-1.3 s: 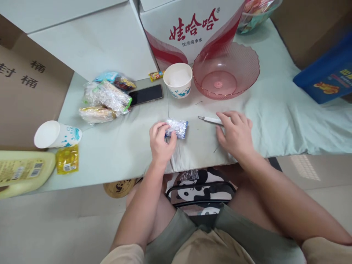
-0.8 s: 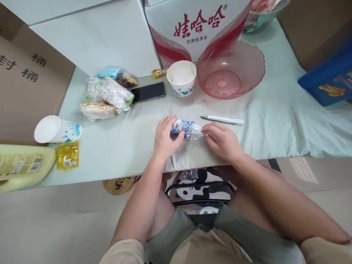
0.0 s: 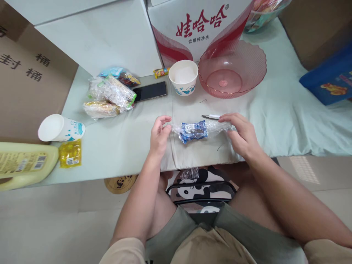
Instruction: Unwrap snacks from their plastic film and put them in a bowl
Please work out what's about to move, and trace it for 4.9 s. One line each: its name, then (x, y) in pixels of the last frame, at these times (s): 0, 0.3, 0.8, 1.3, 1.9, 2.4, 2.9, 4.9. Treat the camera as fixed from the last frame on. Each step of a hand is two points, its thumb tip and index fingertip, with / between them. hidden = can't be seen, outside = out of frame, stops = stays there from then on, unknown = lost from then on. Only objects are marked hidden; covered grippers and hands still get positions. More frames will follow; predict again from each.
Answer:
clear plastic film sheet: (198, 131) (195, 131) (206, 138) (199, 134) (192, 133) (192, 136) (193, 133) (198, 139)
left hand: (171, 125)/(169, 121) (174, 127)/(171, 126) (179, 130)/(175, 124) (171, 128)/(172, 124) (170, 123)/(170, 126) (167, 117)/(166, 121) (176, 129)/(163, 109) (167, 122)/(160, 112)
right hand: (226, 130)/(217, 124) (216, 130)/(214, 128) (226, 114)/(226, 115) (224, 120)/(222, 119) (216, 137)/(213, 139) (207, 154)/(201, 145) (206, 155)/(191, 150) unknown

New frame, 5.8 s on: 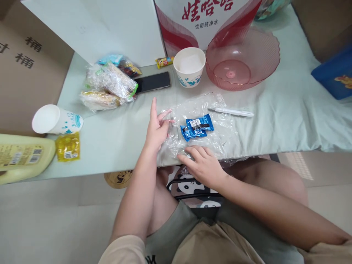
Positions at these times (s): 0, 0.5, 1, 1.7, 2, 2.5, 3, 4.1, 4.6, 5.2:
blue snack packets: (197, 128) (197, 128) (197, 128) (199, 129) (197, 135) (206, 126) (247, 48) (239, 73) (236, 81) (236, 81)
clear plastic film sheet: (199, 132) (200, 134) (200, 134) (202, 133) (198, 137) (193, 140) (197, 137) (199, 136) (190, 135) (193, 135)
left hand: (174, 122)/(154, 99) (169, 117)/(154, 101) (165, 116)/(167, 121) (174, 113)/(178, 121) (173, 113)/(179, 120) (168, 112)/(172, 119) (169, 113)/(175, 118) (170, 112)/(176, 118) (171, 121)/(171, 122) (188, 170)/(190, 159)
right hand: (187, 163)/(179, 157) (186, 170)/(182, 161) (187, 176)/(181, 173) (203, 136)/(193, 122) (201, 139)/(195, 127) (204, 131)/(205, 130) (241, 49)/(253, 49) unknown

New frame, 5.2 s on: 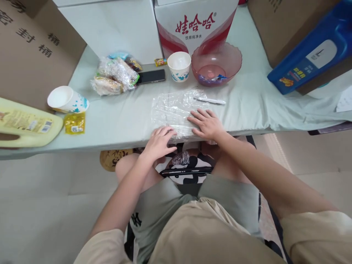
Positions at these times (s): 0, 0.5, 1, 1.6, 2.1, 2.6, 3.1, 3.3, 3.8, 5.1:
clear plastic film sheet: (179, 116) (179, 115) (181, 117) (187, 123) (186, 125) (184, 124) (188, 129) (191, 134) (192, 120) (191, 131)
left hand: (174, 143)/(176, 135) (169, 137)/(177, 132) (169, 135)/(175, 133) (166, 141)/(169, 133) (152, 113)/(151, 117) (154, 109)/(154, 112) (166, 113)/(167, 107) (174, 113)/(177, 108) (179, 112)/(181, 112) (182, 125)/(180, 121)
right hand: (192, 129)/(187, 117) (192, 128)/(188, 117) (199, 129)/(197, 112) (211, 136)/(210, 139) (221, 113)/(217, 120) (212, 120)/(216, 110) (210, 137)/(208, 122) (201, 135)/(203, 118) (195, 117)/(197, 118) (193, 121)/(197, 111)

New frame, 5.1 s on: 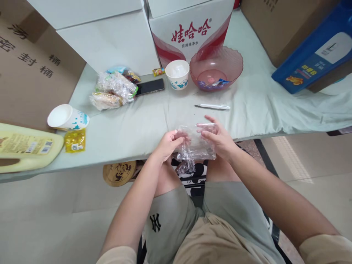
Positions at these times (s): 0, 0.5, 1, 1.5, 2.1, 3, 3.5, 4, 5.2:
clear plastic film sheet: (196, 142) (191, 136) (197, 147) (206, 138) (189, 145) (186, 72) hidden hidden (174, 83)
white paper cup with teal pattern: (178, 75) (178, 75) (178, 75) (178, 75) (178, 75) (178, 75) (178, 75) (175, 82) (174, 85)
left hand: (187, 137)/(184, 132) (182, 135)/(180, 130) (181, 137)/(180, 141) (187, 144)/(182, 136) (187, 142)/(189, 135) (178, 134)/(179, 133) (175, 132)/(178, 136) (175, 132)/(178, 136) (150, 113)/(147, 108)
right hand: (198, 133)/(202, 120) (198, 139)/(195, 130) (210, 137)/(209, 143) (205, 144)/(211, 145) (193, 148)/(197, 131) (182, 80)/(184, 76) (168, 77)/(174, 80) (163, 92)/(173, 88) (197, 123)/(195, 122)

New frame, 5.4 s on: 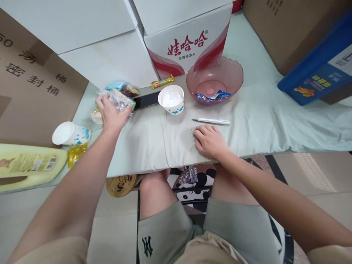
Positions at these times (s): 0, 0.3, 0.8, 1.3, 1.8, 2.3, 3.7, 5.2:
film-wrapped green-edged snack pack: (120, 101) (122, 100) (163, 134) (185, 145) (188, 133) (188, 136) (188, 141) (184, 140)
left hand: (134, 109)/(111, 96) (137, 110)/(113, 92) (169, 144)/(154, 123) (184, 159)/(177, 142) (185, 144)/(178, 134) (184, 146)/(182, 134) (180, 141)/(178, 135) (183, 143)/(180, 132)
right hand: (196, 139)/(194, 137) (196, 139)/(194, 137) (197, 140)/(195, 137) (199, 139)/(195, 134) (194, 138)/(193, 123) (194, 136)/(190, 119) (192, 138)/(192, 128) (188, 142)/(181, 137)

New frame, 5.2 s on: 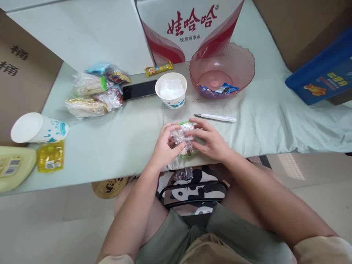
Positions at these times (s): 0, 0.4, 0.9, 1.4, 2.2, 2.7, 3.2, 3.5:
white craft knife: (216, 117) (216, 117) (216, 117) (211, 113) (206, 123) (208, 123) hidden hidden
film-wrapped green-edged snack pack: (185, 139) (183, 135) (173, 127) (162, 123) (165, 122) (178, 136) (181, 131) (182, 131)
left hand: (185, 143)/(182, 129) (184, 138)/(179, 126) (175, 129)/(172, 129) (163, 127)/(146, 119) (164, 124)/(147, 117) (164, 128)/(159, 127) (153, 128)/(141, 123) (151, 126)/(149, 132)
right hand: (191, 141)/(184, 136) (192, 135)/(181, 136) (185, 140)/(175, 131) (212, 120)/(208, 118) (204, 125)/(201, 122) (195, 136)/(186, 127) (201, 129)/(198, 122) (201, 135)/(193, 126)

